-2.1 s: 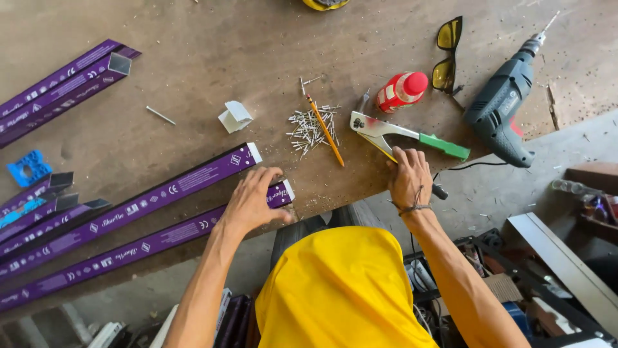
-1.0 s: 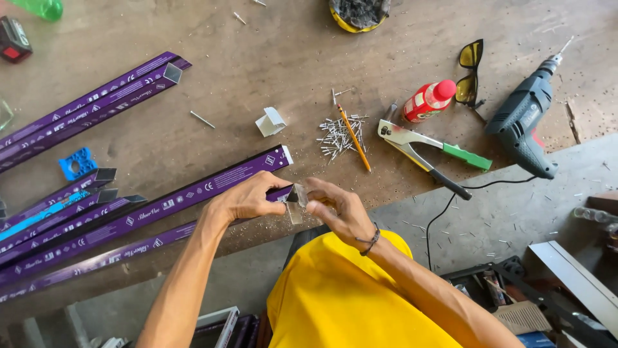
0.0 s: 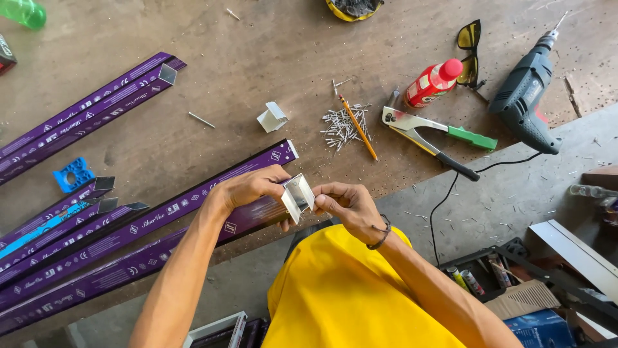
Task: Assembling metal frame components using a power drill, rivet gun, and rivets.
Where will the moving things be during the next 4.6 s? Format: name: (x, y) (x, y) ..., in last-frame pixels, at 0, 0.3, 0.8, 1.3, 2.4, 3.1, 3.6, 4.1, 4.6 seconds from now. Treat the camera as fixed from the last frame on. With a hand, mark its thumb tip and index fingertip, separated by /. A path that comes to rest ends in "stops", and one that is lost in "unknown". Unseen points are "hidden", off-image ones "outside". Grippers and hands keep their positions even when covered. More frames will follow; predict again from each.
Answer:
long purple-wrapped metal tube: (145, 261) (141, 267) (114, 279) (105, 276) outside outside outside (173, 276) (171, 251)
long purple-wrapped metal tube: (150, 220) (150, 220) (150, 220) (150, 220) (80, 298) (47, 335) (269, 203) (198, 237) (193, 225)
left hand: (286, 203)/(303, 211) (307, 201)/(307, 180) (211, 236)/(193, 225) (150, 247)/(149, 251) outside outside outside/(157, 330) (120, 294)/(111, 254) (114, 297)/(108, 242)
right hand: (318, 197)/(309, 193) (314, 202)/(308, 163) (306, 193)/(300, 162) (298, 209)/(276, 172) (335, 265)/(308, 225) (403, 285)/(409, 221) (472, 145)/(455, 136) (334, 210)/(362, 197) (331, 212)/(352, 177)

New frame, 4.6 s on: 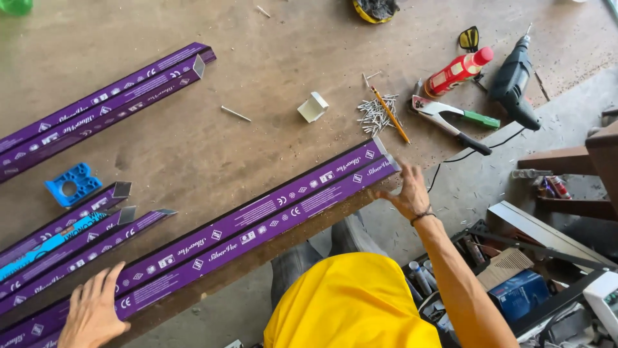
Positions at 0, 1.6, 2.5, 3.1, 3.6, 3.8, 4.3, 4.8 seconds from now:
long purple-wrapped metal tube: (217, 256) (212, 264) (261, 216) stops
long purple-wrapped metal tube: (212, 235) (273, 245) (272, 245) (271, 243) (264, 241) stops
dark teal corded power drill: (512, 81) (512, 81) (512, 81) (511, 84) (591, 111) (594, 179) (448, 193) (446, 187)
left hand: (128, 330)/(120, 263) (138, 319)/(140, 300) (252, 275)/(235, 218) (361, 210)/(351, 162) (396, 185)/(399, 159) (399, 184)/(401, 162) (389, 154)/(373, 146) (384, 154)/(372, 147)

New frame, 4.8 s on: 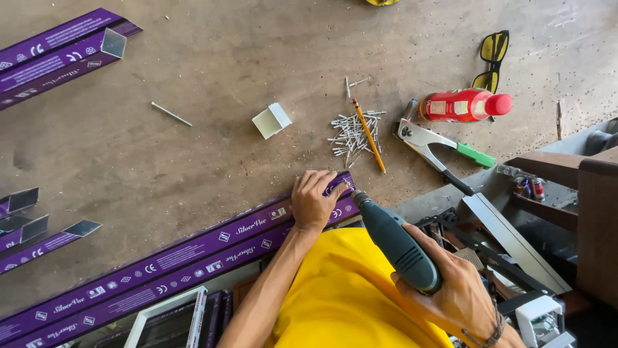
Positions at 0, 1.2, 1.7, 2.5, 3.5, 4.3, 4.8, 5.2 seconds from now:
dark teal corded power drill: (401, 246) (374, 214) (375, 210) (380, 220) (411, 237) (399, 238) (390, 239) (384, 223)
left hand: (346, 183)/(334, 171) (353, 222)/(332, 173) (352, 222)/(333, 173) (352, 221)/(333, 173) (355, 203)/(333, 172) (351, 194)/(333, 172) (354, 200)/(334, 172) (358, 211)/(336, 170)
right hand: (396, 283)/(405, 226) (394, 257)/(381, 194) (397, 255)/(382, 192) (401, 262)/(370, 210) (417, 285)/(408, 218) (412, 287)/(399, 218) (414, 295)/(394, 219) (399, 274)/(389, 208)

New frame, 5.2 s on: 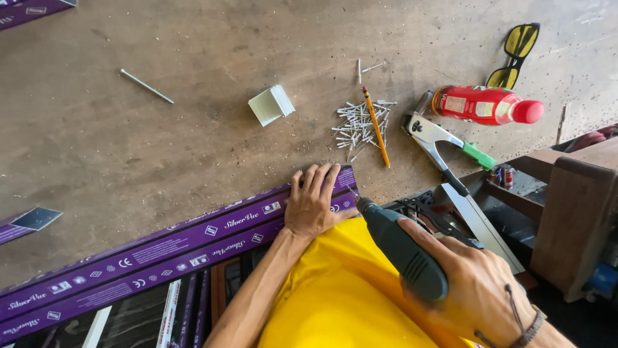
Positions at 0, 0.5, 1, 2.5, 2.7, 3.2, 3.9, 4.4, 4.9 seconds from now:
dark teal corded power drill: (408, 251) (406, 258) (406, 255) (396, 253) (400, 254) (414, 264) (415, 269) (409, 270) (410, 270)
left hand: (357, 211)/(337, 166) (351, 193)/(337, 167) (355, 200)/(337, 167) (353, 207)/(338, 167) (353, 207)/(338, 167) (358, 207)/(338, 167) stops
right hand: (406, 291)/(399, 219) (405, 294)/(402, 225) (403, 293)/(400, 223) (398, 287)/(381, 221) (406, 282)/(378, 227) (417, 302)/(399, 231) (416, 305)/(414, 239) (417, 306)/(411, 240) (419, 309)/(412, 240)

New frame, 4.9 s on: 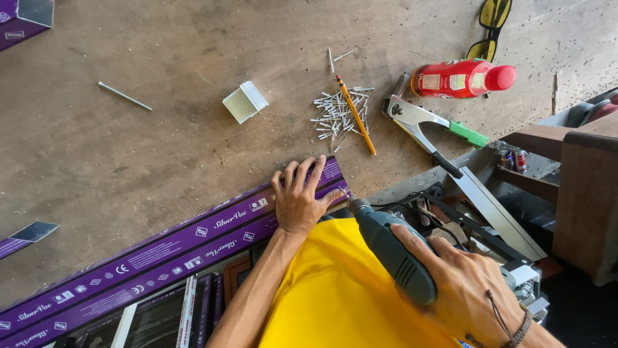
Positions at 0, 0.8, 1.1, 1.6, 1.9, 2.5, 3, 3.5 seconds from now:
dark teal corded power drill: (397, 253) (396, 250) (396, 256) (387, 262) (391, 260) (389, 246) (409, 268) (400, 267)
left hand: (344, 193)/(323, 157) (349, 205)/(323, 157) (349, 204)/(322, 157) (348, 202)/(322, 157) (347, 202)/(322, 158) (349, 201)/(323, 158) (351, 210)/(324, 158) (350, 206)/(325, 159)
right hand: (409, 293)/(396, 222) (397, 280)/(393, 216) (395, 286)/(393, 222) (394, 305)/(385, 232) (396, 297)/(373, 238) (404, 289)/(380, 224) (413, 302)/(407, 236) (408, 304)/(399, 236)

